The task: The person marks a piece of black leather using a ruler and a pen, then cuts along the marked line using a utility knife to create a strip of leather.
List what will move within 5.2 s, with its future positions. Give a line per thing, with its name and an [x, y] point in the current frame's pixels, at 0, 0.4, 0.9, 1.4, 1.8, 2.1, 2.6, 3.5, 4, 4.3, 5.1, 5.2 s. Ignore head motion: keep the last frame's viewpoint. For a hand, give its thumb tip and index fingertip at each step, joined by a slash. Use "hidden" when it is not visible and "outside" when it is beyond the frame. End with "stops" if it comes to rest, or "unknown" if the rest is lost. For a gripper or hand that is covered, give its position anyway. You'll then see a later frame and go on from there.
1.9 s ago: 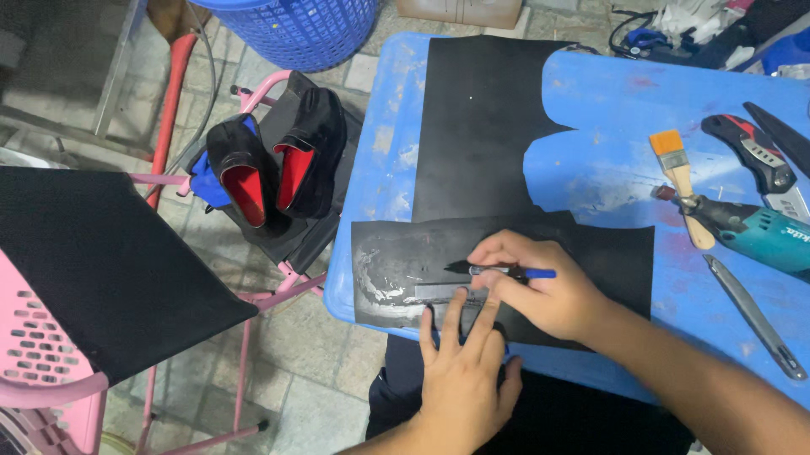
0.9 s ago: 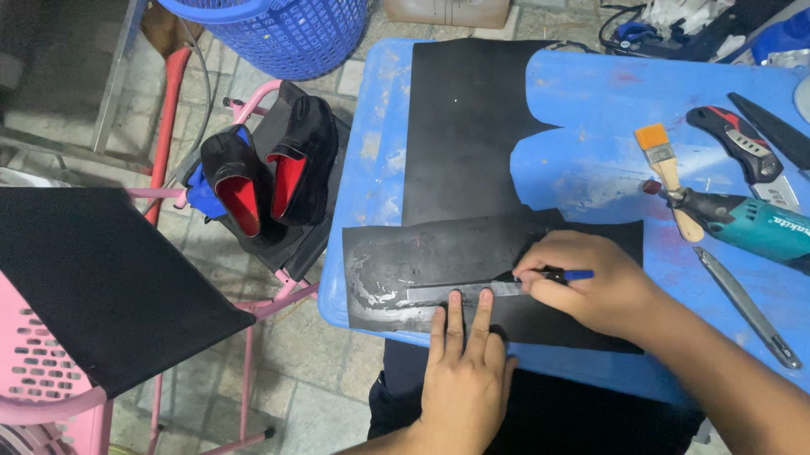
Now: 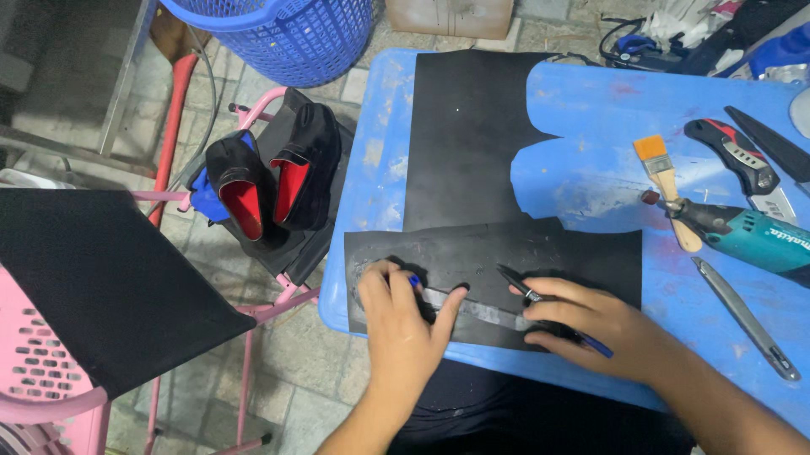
small glossy black leather piece: [458, 269] [459, 270] [464, 271] [482, 263] [492, 265] stops
steel ruler: [487, 313] [489, 320] [502, 329] [428, 300] [446, 295] [452, 295] [453, 294] [454, 294] [515, 286] [523, 281] stops
black and blue pen: [554, 312] [598, 255] [620, 249] [624, 271] [563, 263] [496, 233] [489, 234] [504, 298] [622, 239] [572, 229] [588, 288] [590, 294]
blue pen cap: [414, 279] [398, 288] [413, 308] [406, 206] [415, 264] [422, 264] [424, 261] [425, 261] [498, 243] stops
left hand: [461, 295]/[409, 277] [463, 311]/[394, 281] [431, 334]/[409, 315] [437, 250]/[412, 215] [449, 315]/[408, 277] [461, 314]/[413, 274] [463, 314]/[416, 276] [463, 312]/[420, 272] [522, 310]/[487, 256] [532, 303]/[491, 245] stops
right hand: [533, 346]/[529, 315] [569, 260]/[583, 243] [572, 264]/[603, 237] [599, 275]/[597, 240] [532, 269]/[521, 252] [474, 239]/[472, 225] [467, 240]/[469, 224] [480, 304]/[482, 295] [579, 236]/[572, 227] [545, 230]/[545, 216] [554, 286]/[554, 277] [555, 289]/[557, 282]

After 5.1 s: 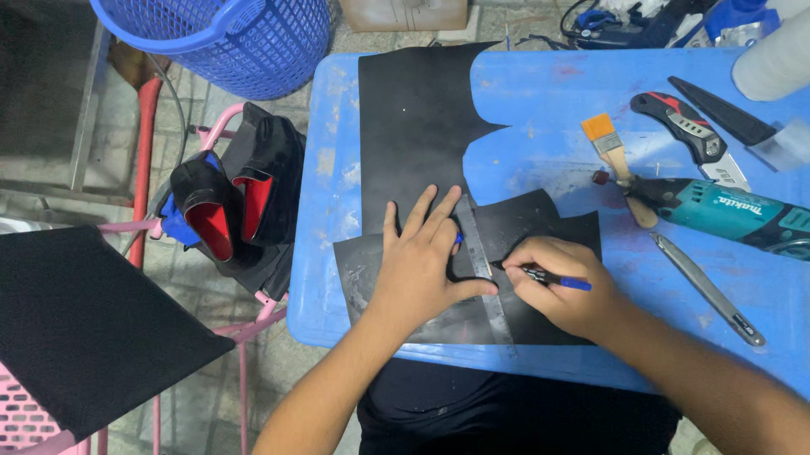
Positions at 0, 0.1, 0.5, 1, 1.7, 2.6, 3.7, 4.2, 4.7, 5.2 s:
steel ruler: [485, 274] [486, 275] [521, 277] [542, 271] [540, 256] [518, 249] [525, 249] [524, 251] [518, 255] [516, 254]
black and blue pen: [544, 276] [549, 281] [623, 227] [624, 215] [642, 221] [649, 243] [628, 257] [657, 251] [654, 277] [626, 279]
blue pen cap: [458, 239] [460, 238] [507, 228] [538, 210] [547, 251] [493, 259] [494, 263] [493, 264] [534, 271] [550, 281]
left hand: [496, 297]/[450, 246] [497, 296]/[451, 245] [531, 290]/[492, 237] [555, 281]/[520, 214] [538, 287]/[532, 255] [482, 267]/[476, 267] [490, 269]/[484, 267] [489, 270]/[485, 266] [522, 292]/[513, 278] [538, 301]/[532, 286]
right hand: [512, 277]/[512, 268] [514, 280]/[516, 272] [577, 218]/[572, 204] [577, 209]/[572, 194] [595, 215]/[585, 197] [584, 243]/[580, 225] [573, 271]/[566, 255] [600, 258]/[599, 247] [594, 283]/[589, 270] [561, 299]/[553, 281]

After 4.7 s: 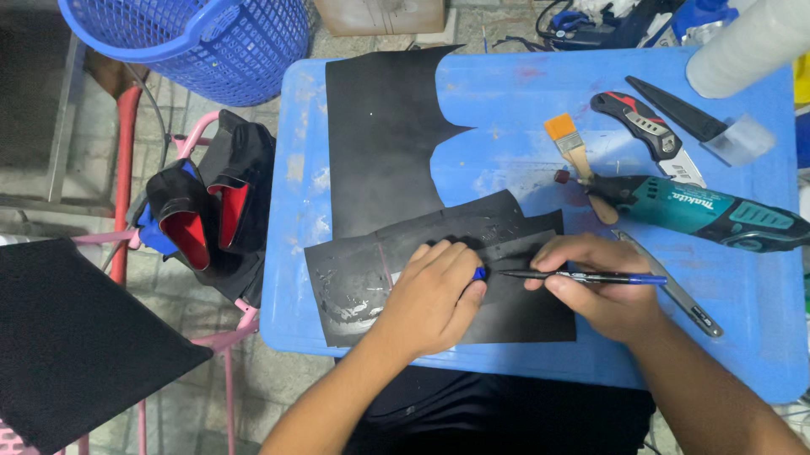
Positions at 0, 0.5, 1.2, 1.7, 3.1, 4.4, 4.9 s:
small glossy black leather piece: [420, 264] [420, 264] [420, 264] [420, 264] [389, 262] [411, 227] [411, 227]
steel ruler: [478, 257] [476, 255] [463, 240] [470, 167] [496, 122] stops
black and blue pen: [582, 276] [560, 279] [725, 222] [743, 293] [701, 280] stops
blue pen cap: [478, 273] [497, 281] [731, 174] [697, 268] [664, 264] stops
slim grey utility knife: [671, 286] [671, 286] [671, 286] [671, 286] [518, 223] [424, 219] [423, 219]
left hand: [481, 293]/[473, 280] [498, 301]/[492, 286] [457, 264]/[465, 243] [465, 197]/[456, 174] [405, 159]/[401, 92] [425, 270]/[397, 211] [424, 272]/[396, 211]
right hand: [552, 281]/[546, 269] [525, 298]/[516, 281] [733, 273]/[722, 220] [763, 337]/[711, 291] [528, 247]/[516, 228] [439, 240]/[430, 211] [437, 243]/[430, 210]

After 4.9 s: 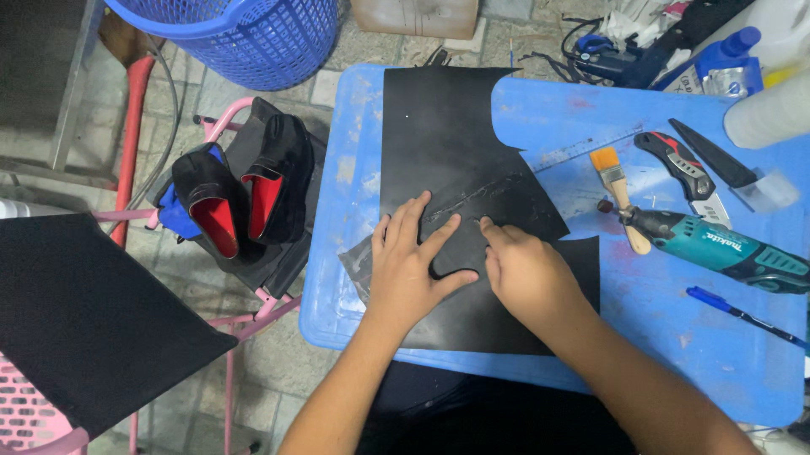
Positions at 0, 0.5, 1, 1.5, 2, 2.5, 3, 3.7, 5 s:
small glossy black leather piece: [461, 233] [461, 233] [461, 233] [461, 233] [461, 233] [461, 233] [461, 233] [461, 233] [467, 203]
slim grey utility knife: [491, 233] [494, 235] [495, 238] [499, 243] [503, 253] [509, 263] [517, 275] [523, 289] [578, 247]
left hand: [476, 281]/[456, 220] [478, 281]/[458, 220] [479, 281]/[458, 220] [479, 282]/[458, 220] [478, 283]/[456, 220] [479, 282]/[457, 221] [480, 282]/[458, 221] [480, 284]/[458, 222] [519, 279]/[474, 180]
right hand: [491, 254]/[485, 221] [493, 257]/[487, 225] [494, 256]/[489, 226] [497, 262]/[492, 232] [500, 272]/[495, 242] [508, 282]/[503, 251] [514, 296]/[510, 263] [520, 313]/[518, 280] [533, 257]/[533, 237]

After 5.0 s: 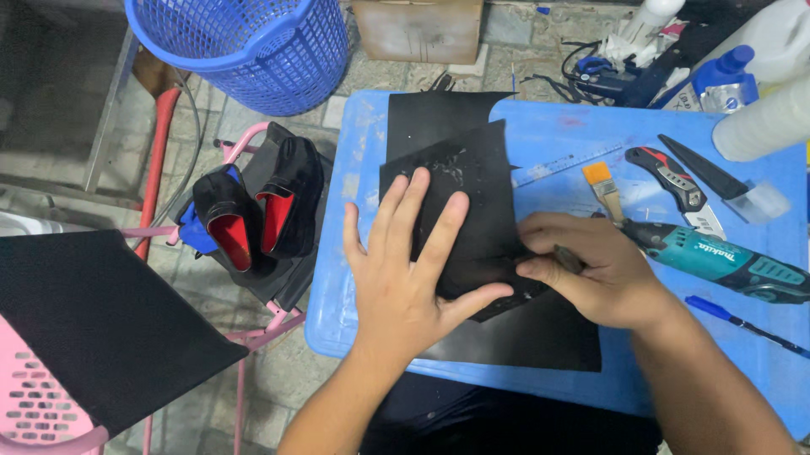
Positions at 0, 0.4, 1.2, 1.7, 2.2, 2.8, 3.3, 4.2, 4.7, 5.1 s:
small glossy black leather piece: [461, 217] [467, 260] [465, 274] [442, 248] [460, 241] [457, 230] stops
slim grey utility knife: [566, 259] [554, 250] [553, 253] [562, 270] [552, 293] [564, 262] [510, 243] [516, 247] [530, 253] [536, 260]
left hand: [508, 290]/[460, 196] [486, 277]/[461, 226] [477, 284]/[455, 249] [452, 281]/[433, 195] [444, 252]/[439, 218] [449, 236]/[452, 214] [463, 235]/[466, 213] [461, 233]/[462, 212] stops
right hand: [524, 270]/[524, 250] [488, 269]/[492, 230] [490, 271]/[480, 245] [507, 270]/[508, 250] [501, 280]/[512, 273] [529, 272]/[545, 237] [511, 262]/[507, 226] [515, 264]/[509, 230] [526, 270]/[522, 238] [533, 276]/[527, 243]

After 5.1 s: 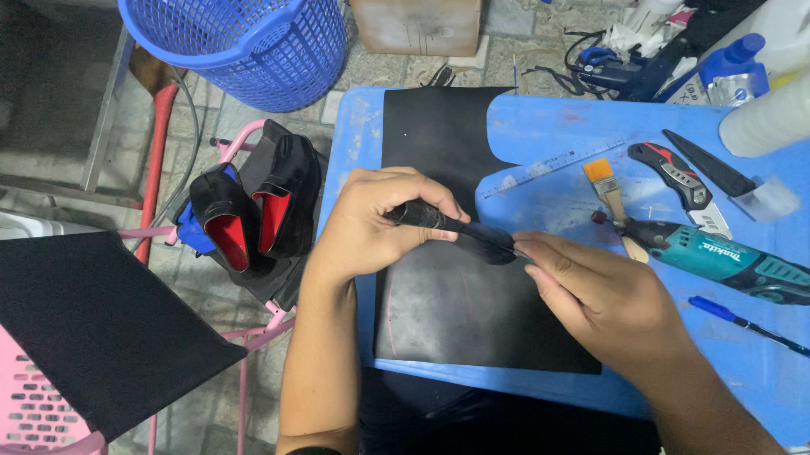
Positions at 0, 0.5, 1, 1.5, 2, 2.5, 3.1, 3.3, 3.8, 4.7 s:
small glossy black leather piece: [456, 229] [457, 227] [493, 254] [496, 275] [498, 295] [487, 278] [432, 262] [446, 265] [449, 251] [438, 268]
slim grey utility knife: [532, 260] [580, 283] [624, 258] [619, 267] [609, 261] [609, 256] [557, 265] [555, 254] [555, 242] [453, 230]
left hand: [453, 232]/[450, 213] [456, 234]/[448, 207] [467, 261]/[460, 202] [450, 256]/[463, 245] [454, 271]/[472, 273] [436, 258]/[440, 246] [370, 254]/[356, 232] [440, 291]/[400, 237] [470, 284]/[435, 212] [428, 258]/[418, 227]
right hand: [529, 277]/[522, 243] [558, 284]/[560, 258] [552, 248]/[567, 220] [551, 261]/[561, 246] [546, 266]/[549, 254] [544, 254]/[556, 218] [518, 270]/[506, 259] [519, 260]/[509, 254] [522, 249]/[509, 246] [447, 234]/[442, 213]

